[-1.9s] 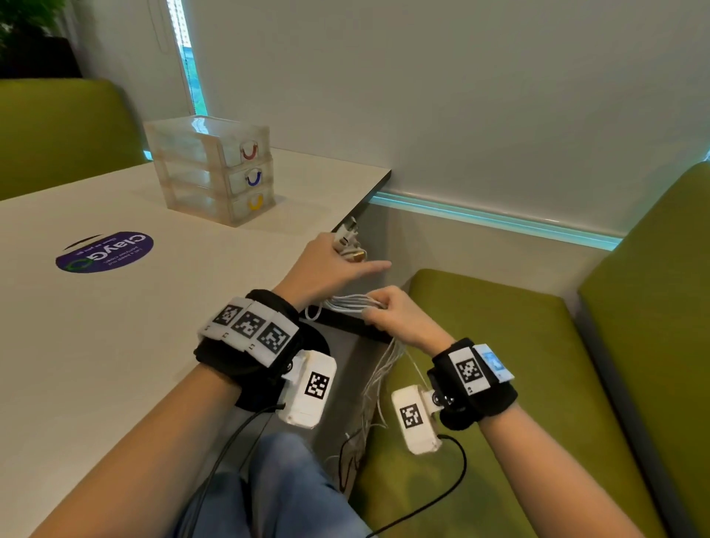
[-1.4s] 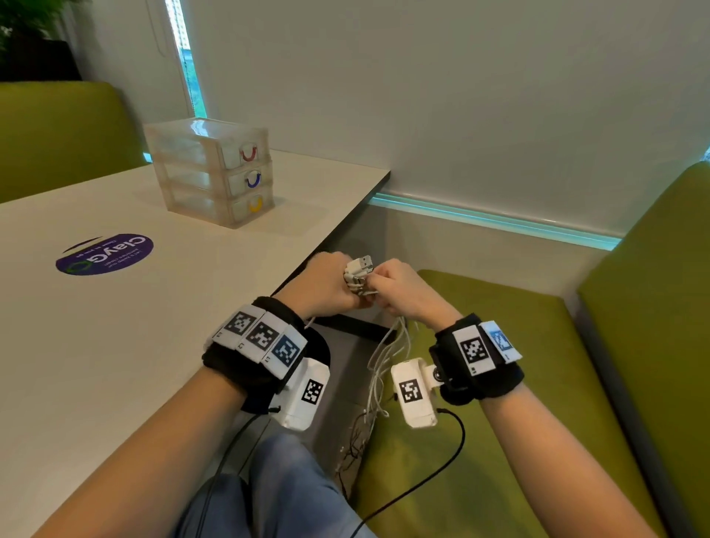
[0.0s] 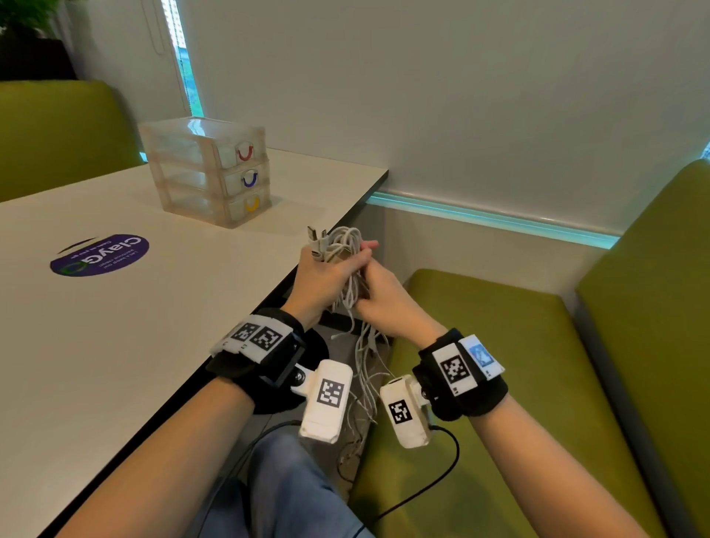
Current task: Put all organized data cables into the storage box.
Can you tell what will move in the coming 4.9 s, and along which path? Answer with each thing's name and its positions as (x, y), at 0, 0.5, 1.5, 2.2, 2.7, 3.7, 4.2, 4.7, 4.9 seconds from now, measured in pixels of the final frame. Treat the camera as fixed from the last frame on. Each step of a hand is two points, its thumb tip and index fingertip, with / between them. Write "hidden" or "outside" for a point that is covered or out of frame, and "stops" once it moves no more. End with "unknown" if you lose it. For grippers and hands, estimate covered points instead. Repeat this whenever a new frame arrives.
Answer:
bundle of white data cables: (343, 257) (344, 252) (348, 246) (345, 248) (366, 281) (355, 268) (357, 275) stops
left hand: (369, 253)/(374, 244) (373, 237)/(369, 241) (379, 237)/(365, 253) (375, 251)/(356, 260) (374, 324)/(374, 274) (381, 285)/(380, 279) (377, 289)/(369, 299) (377, 281)/(372, 289) (377, 285)/(380, 288)
right hand: (339, 287)/(348, 246) (320, 301)/(342, 251) (327, 299)/(330, 299) (335, 319)/(368, 330) (363, 306)/(352, 282) (361, 257)/(367, 272) (364, 246)/(365, 263) stops

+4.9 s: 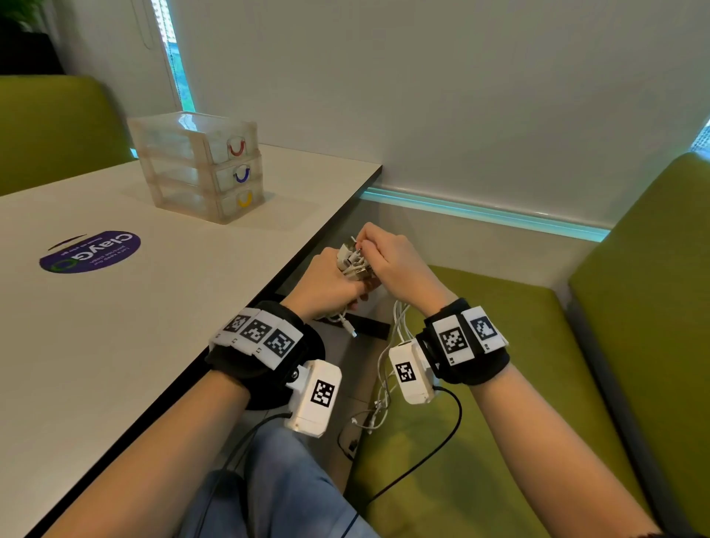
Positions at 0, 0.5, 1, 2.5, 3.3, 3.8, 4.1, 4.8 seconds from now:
bundle of white data cables: (353, 264) (351, 255) (366, 261) (342, 232) (354, 276) (345, 261) (349, 266) (348, 254)
left hand: (370, 278)/(373, 281) (354, 234)/(355, 241) (396, 272)/(386, 234) (368, 226)/(351, 225) (375, 298)/(368, 288) (363, 262)/(359, 273) (374, 259)/(372, 271) (372, 259)/(368, 257)
right hand: (359, 239)/(355, 251) (366, 259)/(359, 248) (330, 318)/(336, 263) (327, 287)/(338, 250) (371, 231)/(363, 248) (375, 245)/(370, 269) (385, 250)/(367, 280) (325, 278)/(372, 228)

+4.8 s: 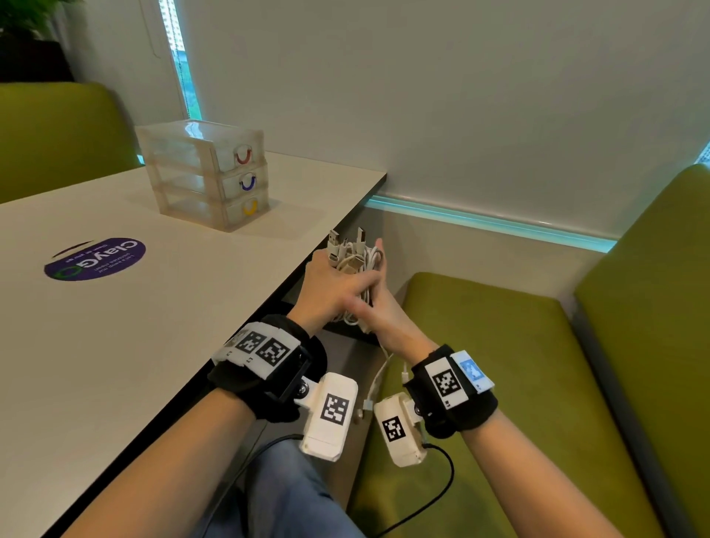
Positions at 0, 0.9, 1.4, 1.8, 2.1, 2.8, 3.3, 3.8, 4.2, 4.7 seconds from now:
bundle of white data cables: (355, 266) (374, 262) (359, 257) (333, 249) (349, 284) (351, 283) (350, 267) (337, 259) (358, 262) (358, 267)
left hand: (379, 270)/(375, 269) (403, 280)/(400, 259) (394, 261)/(390, 258) (358, 238)/(349, 234) (369, 292)/(368, 288) (373, 302)/(371, 299) (368, 283)/(365, 288) (359, 260)/(363, 254) (375, 262)/(382, 246) (377, 276)/(381, 258)
right hand: (332, 291)/(379, 239) (347, 297)/(350, 270) (341, 284)/(339, 261) (366, 282)/(349, 326) (372, 272)/(379, 311) (362, 250)/(369, 286) (366, 246)/(369, 281) (369, 242)/(372, 273) (355, 291)/(353, 274) (354, 307)/(346, 292)

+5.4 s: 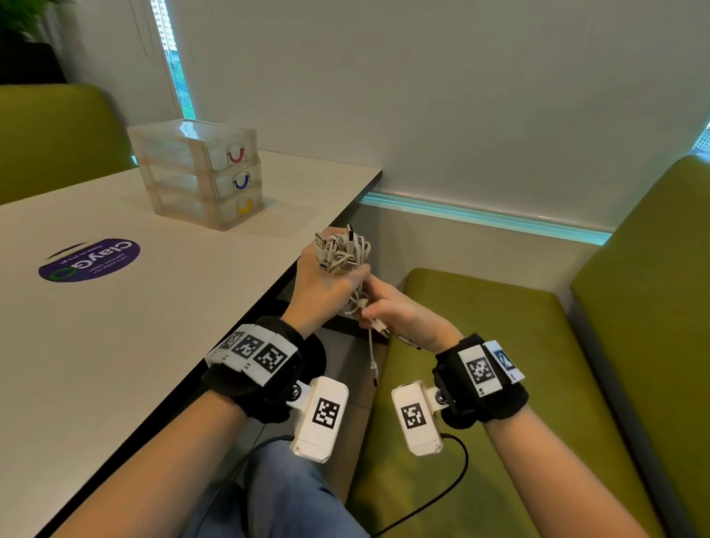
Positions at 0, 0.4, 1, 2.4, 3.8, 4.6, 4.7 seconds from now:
bundle of white data cables: (345, 257) (355, 262) (353, 266) (335, 259) (360, 274) (343, 253) (342, 254)
left hand: (370, 262)/(365, 244) (381, 271)/(378, 247) (378, 275)/(382, 254) (354, 264)/(359, 256) (391, 277)/(394, 256) (370, 253)/(362, 234) (368, 255)/(363, 231)
right hand: (351, 315)/(335, 271) (328, 324)/(334, 271) (328, 348)/(337, 275) (362, 283)/(357, 307) (391, 240)/(388, 218) (325, 311)/(341, 256) (324, 309)/(335, 259)

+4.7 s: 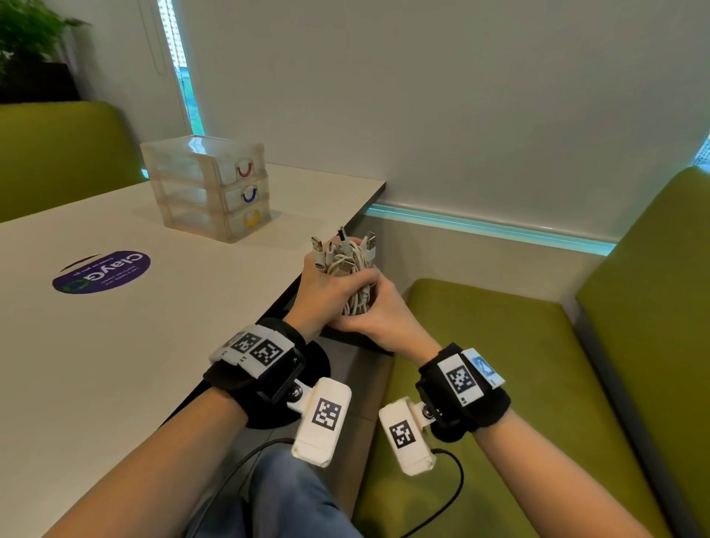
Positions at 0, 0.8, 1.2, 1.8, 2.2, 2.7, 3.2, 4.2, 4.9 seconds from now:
bundle of white data cables: (349, 266) (278, 212) (250, 211) (251, 214) (259, 203) (286, 216) (268, 221) (282, 284) (285, 286)
translucent three-drawer storage box: (207, 187) (207, 187) (207, 187) (208, 181) (232, 190) (247, 201) (246, 216) stops
clear drawer with yellow handle: (244, 220) (244, 220) (244, 220) (191, 196) (238, 236) (256, 269) (261, 283) (268, 305) (268, 305)
left hand: (374, 267)/(370, 244) (297, 219)/(292, 215) (273, 213)/(260, 208) (273, 211)/(252, 208) (284, 213)/(272, 199) (308, 227)/(300, 215) (290, 233)/(280, 226) (290, 260)/(285, 269) (268, 260)/(271, 262)
right hand: (331, 320)/(342, 271) (300, 264)/(290, 244) (264, 237)/(268, 235) (265, 243)/(268, 237) (258, 256)/(260, 226) (272, 282)/(281, 276) (277, 311)/(291, 309) (261, 247)/(268, 249) (278, 248)/(279, 262)

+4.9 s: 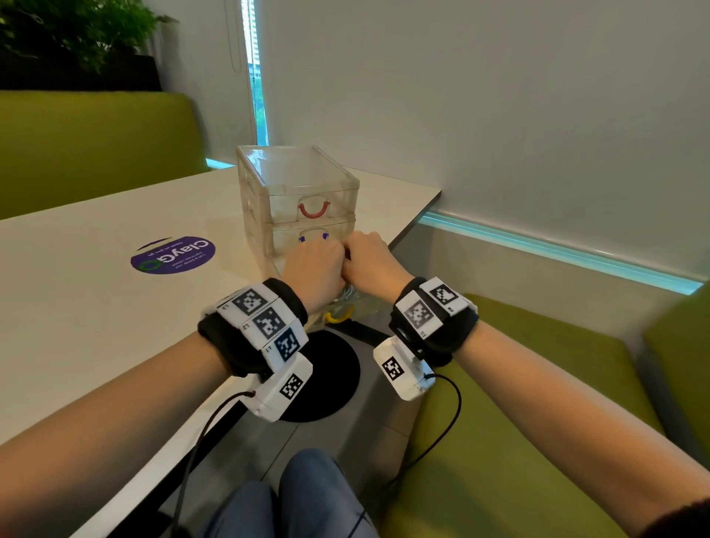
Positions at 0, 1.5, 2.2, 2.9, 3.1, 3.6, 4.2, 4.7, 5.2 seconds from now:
bundle of white data cables: (345, 291) (338, 289) (334, 302) (351, 282) (347, 281) (338, 275) (333, 287) (319, 294) (327, 294)
clear drawer with yellow handle: (335, 305) (335, 305) (335, 305) (335, 305) (335, 305) (335, 305) (335, 305) (335, 305) (313, 314)
left hand: (333, 262)/(335, 265) (344, 272)/(325, 280) (347, 283)/(327, 300) (363, 301)/(345, 267) (373, 308)/(349, 267) (348, 293)/(323, 256) (342, 275)/(320, 271) (337, 270)/(333, 259) (333, 327)/(330, 277)
right hand: (342, 251)/(341, 266) (349, 300)/(354, 267) (344, 283)/(339, 282) (360, 284)/(356, 266) (357, 283)/(353, 253) (350, 274)/(353, 241) (340, 265)/(338, 264) (334, 264)/(355, 245) (313, 207)/(332, 173)

